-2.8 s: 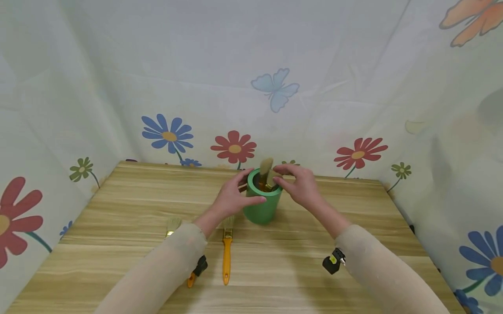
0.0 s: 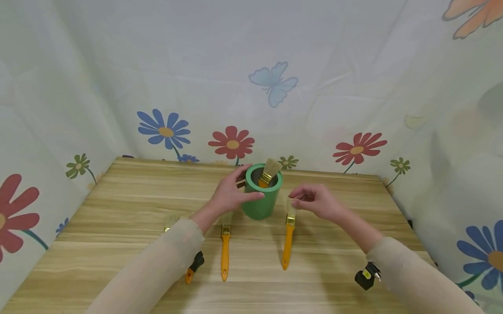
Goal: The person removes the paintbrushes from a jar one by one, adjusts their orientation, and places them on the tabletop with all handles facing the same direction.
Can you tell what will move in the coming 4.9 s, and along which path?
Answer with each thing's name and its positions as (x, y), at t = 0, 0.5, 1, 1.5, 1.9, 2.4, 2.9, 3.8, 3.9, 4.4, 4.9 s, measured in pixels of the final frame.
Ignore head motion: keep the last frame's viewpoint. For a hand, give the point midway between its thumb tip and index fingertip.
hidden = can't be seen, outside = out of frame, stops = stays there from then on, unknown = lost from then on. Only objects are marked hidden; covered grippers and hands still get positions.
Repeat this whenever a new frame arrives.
narrow paintbrush with orange handle: (289, 235) (285, 246) stops
right hand: (286, 201) (278, 210) (276, 213) (276, 213) (279, 205) (288, 183) (284, 170) (269, 164) (268, 164) (265, 164) (263, 165)

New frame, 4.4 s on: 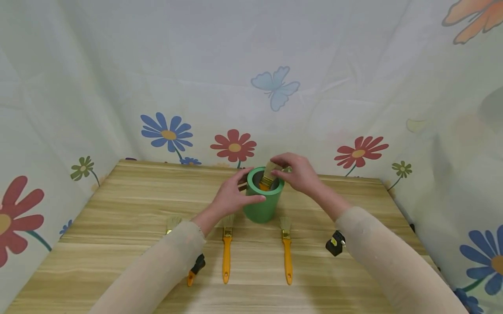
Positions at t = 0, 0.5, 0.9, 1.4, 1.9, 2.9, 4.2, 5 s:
wide paintbrush with orange handle: (267, 181) (266, 181) (265, 181) (271, 172) (277, 165) (312, 172) (316, 225) (317, 249)
right hand: (266, 167) (265, 167) (265, 166) (275, 154) (287, 143) (322, 150) (312, 198) (306, 213)

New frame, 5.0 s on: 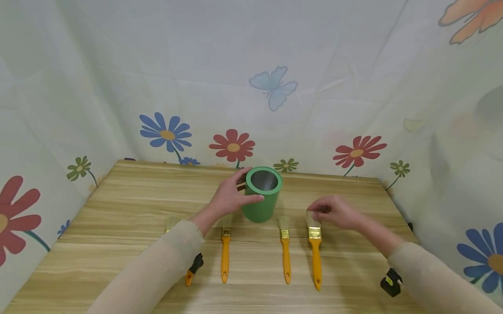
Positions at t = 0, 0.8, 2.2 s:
right hand: (304, 212) (303, 220) (314, 202)

